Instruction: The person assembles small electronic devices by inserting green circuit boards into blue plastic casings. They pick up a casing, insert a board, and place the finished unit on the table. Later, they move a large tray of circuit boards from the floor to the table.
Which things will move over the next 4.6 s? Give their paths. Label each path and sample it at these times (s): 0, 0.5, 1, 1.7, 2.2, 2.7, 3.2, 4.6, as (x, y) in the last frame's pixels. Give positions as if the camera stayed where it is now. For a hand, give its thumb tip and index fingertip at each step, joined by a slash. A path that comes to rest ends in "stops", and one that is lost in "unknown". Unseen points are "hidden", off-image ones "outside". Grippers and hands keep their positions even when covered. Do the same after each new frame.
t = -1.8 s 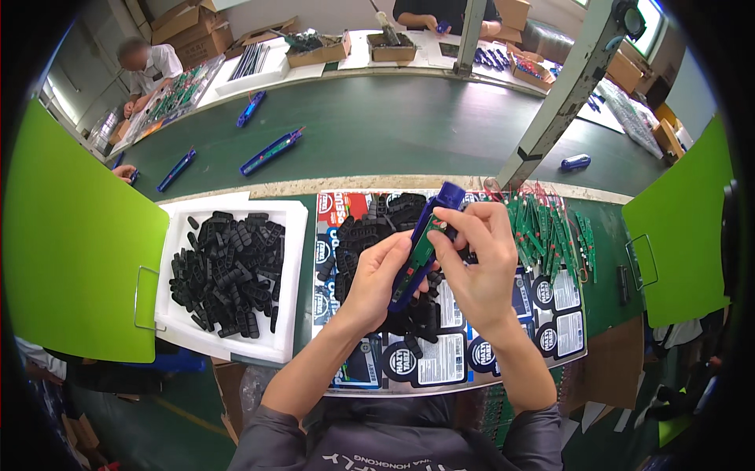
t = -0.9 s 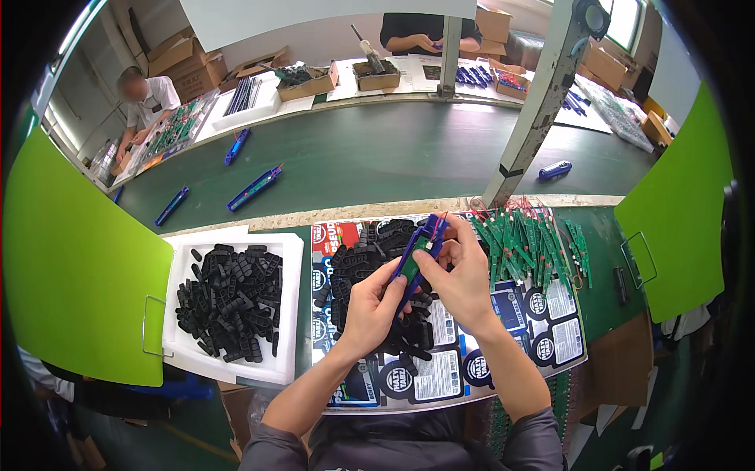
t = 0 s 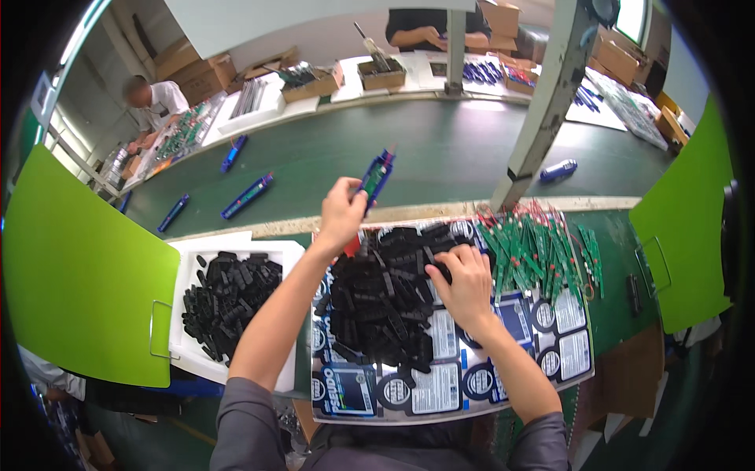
blue plastic casing: (375, 180) (396, 171) (353, 182) stops
green circuit board: (375, 180) (396, 170) (379, 173) (353, 178) stops
blue plastic casing: (558, 171) (558, 171) (558, 171) (548, 157) (471, 153) (363, 288) (364, 307) (386, 306)
black button strip: hidden hidden hidden hidden hidden (437, 277) (400, 289) (399, 295)
left hand: (362, 192)/(360, 185) (384, 175)/(382, 170) (423, 161)/(428, 152) (520, 180)/(526, 160) (420, 186)/(422, 178) (379, 292)/(380, 281) (394, 307)/(393, 296) (390, 307)/(392, 302)
right hand: (431, 270)/(440, 261) (424, 286)/(434, 283) (421, 288)/(422, 272) (416, 302)/(417, 276) (432, 276)/(434, 263) (446, 279)/(449, 266) (411, 294)/(417, 288) (517, 228)/(516, 229)

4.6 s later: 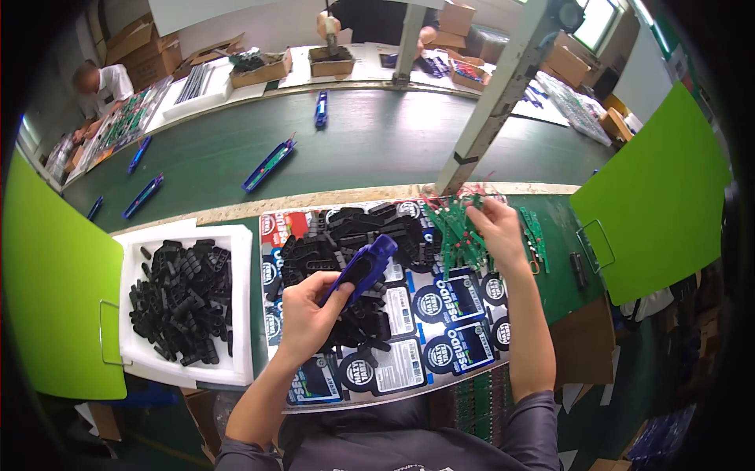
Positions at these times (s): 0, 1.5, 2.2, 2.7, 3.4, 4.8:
blue plastic casing: (359, 274) (354, 266) (370, 269) (371, 255) (367, 153) (395, 188)
black button strip: (357, 272) (364, 253) hidden hidden hidden hidden
green circuit board: (474, 218) (362, 281) (371, 267) (369, 256) (371, 153) hidden
left hand: (350, 284)/(351, 279) (338, 266)/(359, 254) (354, 276)/(367, 258) (358, 274)/(363, 250) (357, 162)/(357, 157) (345, 372)/(351, 347)
right hand: (469, 209)/(468, 210) (377, 266)/(378, 244) (377, 258)/(394, 223) (373, 251)/(397, 212) (384, 276)/(383, 263) (388, 285)/(398, 279)

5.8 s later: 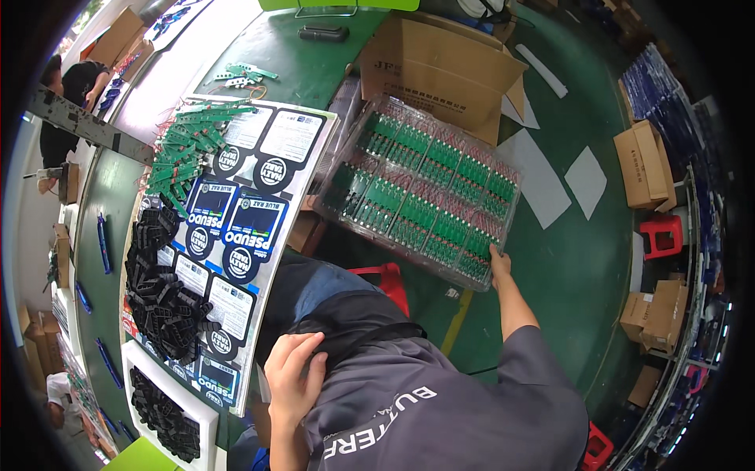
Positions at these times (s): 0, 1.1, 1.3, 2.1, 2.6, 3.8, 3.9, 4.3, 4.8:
clear tray of neatly packed circuit boards: (422, 192) (429, 194) (432, 195) (425, 193) (438, 168) (466, 153) (467, 150) (465, 147) (428, 190)
left hand: (323, 355)/(320, 336) (349, 276)/(348, 260) (340, 263)/(339, 250) (358, 212)/(355, 208) (372, 189)/(363, 181) (411, 162)/(399, 154) (412, 160)/(399, 152) (410, 164)/(401, 155) (365, 220)/(357, 213)
right hand: (489, 244)/(498, 251) (496, 244)/(489, 246) (502, 242)/(496, 244) (503, 240)/(500, 236) (528, 229)/(523, 227) (566, 222)/(559, 219) (566, 222)/(560, 218) (564, 218)/(558, 216) (509, 241)/(507, 238)

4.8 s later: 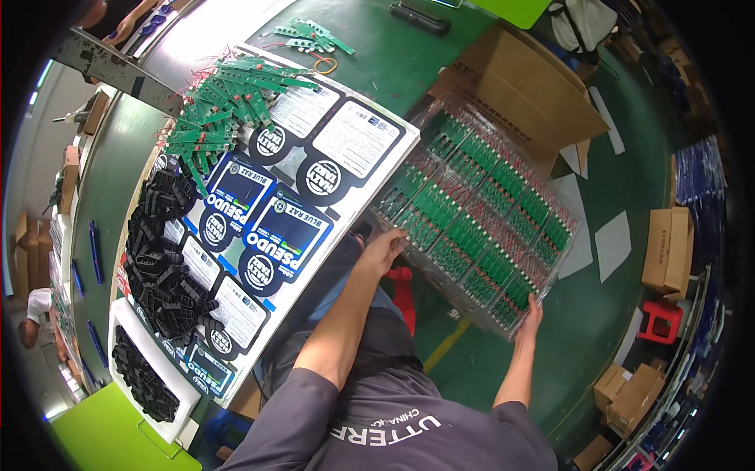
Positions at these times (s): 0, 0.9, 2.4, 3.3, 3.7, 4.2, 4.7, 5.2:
clear tray of neatly packed circuit boards: (474, 218) (469, 211) (461, 213) (507, 232) (528, 266) (506, 235) (499, 236) (483, 222)
left hand: (402, 231)/(395, 220) (357, 204)/(344, 200) (355, 208)/(340, 200) (417, 229)/(402, 207) (444, 255)/(434, 237) (410, 239)/(400, 221) (364, 269)/(347, 244) (301, 336)/(290, 322)
right hand: (532, 294)/(531, 288) (513, 295)/(513, 293) (526, 273)/(516, 278) (564, 307)/(553, 301) (566, 354)/(557, 346) (562, 324)/(553, 318) (568, 316)/(559, 309) (559, 281)/(551, 280)

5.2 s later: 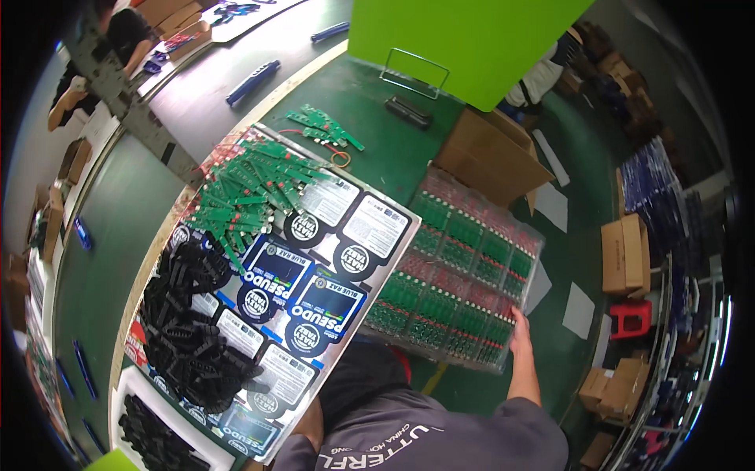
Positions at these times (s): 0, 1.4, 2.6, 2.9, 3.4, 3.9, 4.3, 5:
clear tray of neatly packed circuit boards: (448, 273) (453, 296) (459, 291) (457, 294) (492, 294) (288, 326) (228, 320) (186, 328)
left hand: (306, 386)/(291, 375) (351, 309)/(345, 298) (410, 271)/(388, 277) (415, 270)/(398, 277) (436, 316)/(420, 319) (217, 463)/(230, 447) (176, 458)/(185, 447) (415, 431)/(417, 425)
right hand: (515, 308)/(508, 308) (518, 350)/(514, 352) (509, 355)/(502, 362) (514, 354)/(506, 357) (552, 316)/(546, 319) (459, 239)/(449, 237) (292, 254)/(312, 243) (521, 346)/(523, 346)

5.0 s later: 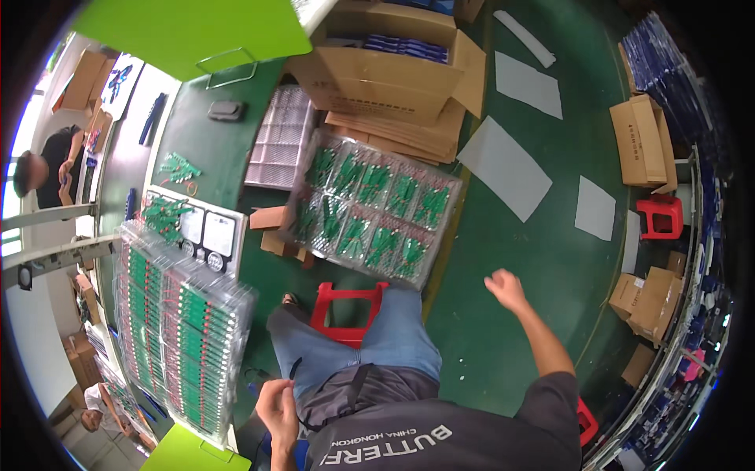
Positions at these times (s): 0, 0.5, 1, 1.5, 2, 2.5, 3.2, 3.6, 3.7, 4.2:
clear tray of neatly packed circuit boards: (177, 327) (177, 327) (177, 327) (177, 327) (177, 327) (177, 327) (186, 316) (185, 317) (183, 318) (214, 331)
clear tray of loose circuit boards: (369, 210) (369, 210) (359, 196) (357, 214) (334, 310) (323, 352) (291, 373) stops
left hand: (285, 390)/(286, 385) (356, 286)/(353, 281) (340, 256)/(342, 256) (349, 255)/(352, 252) (347, 363)/(354, 356) (326, 393)/(331, 383) (192, 399)/(203, 393) (186, 398)/(199, 388) (185, 401)/(198, 389) (217, 435)/(221, 414)
right hand: (486, 283)/(495, 281) (531, 368)/(532, 375) (418, 166)/(429, 154) (395, 149)/(402, 154) (353, 236)/(359, 223) (339, 298)/(344, 285) (166, 234)/(187, 215) (171, 236)/(184, 233) (169, 236)/(180, 233) (297, 184)/(298, 173)

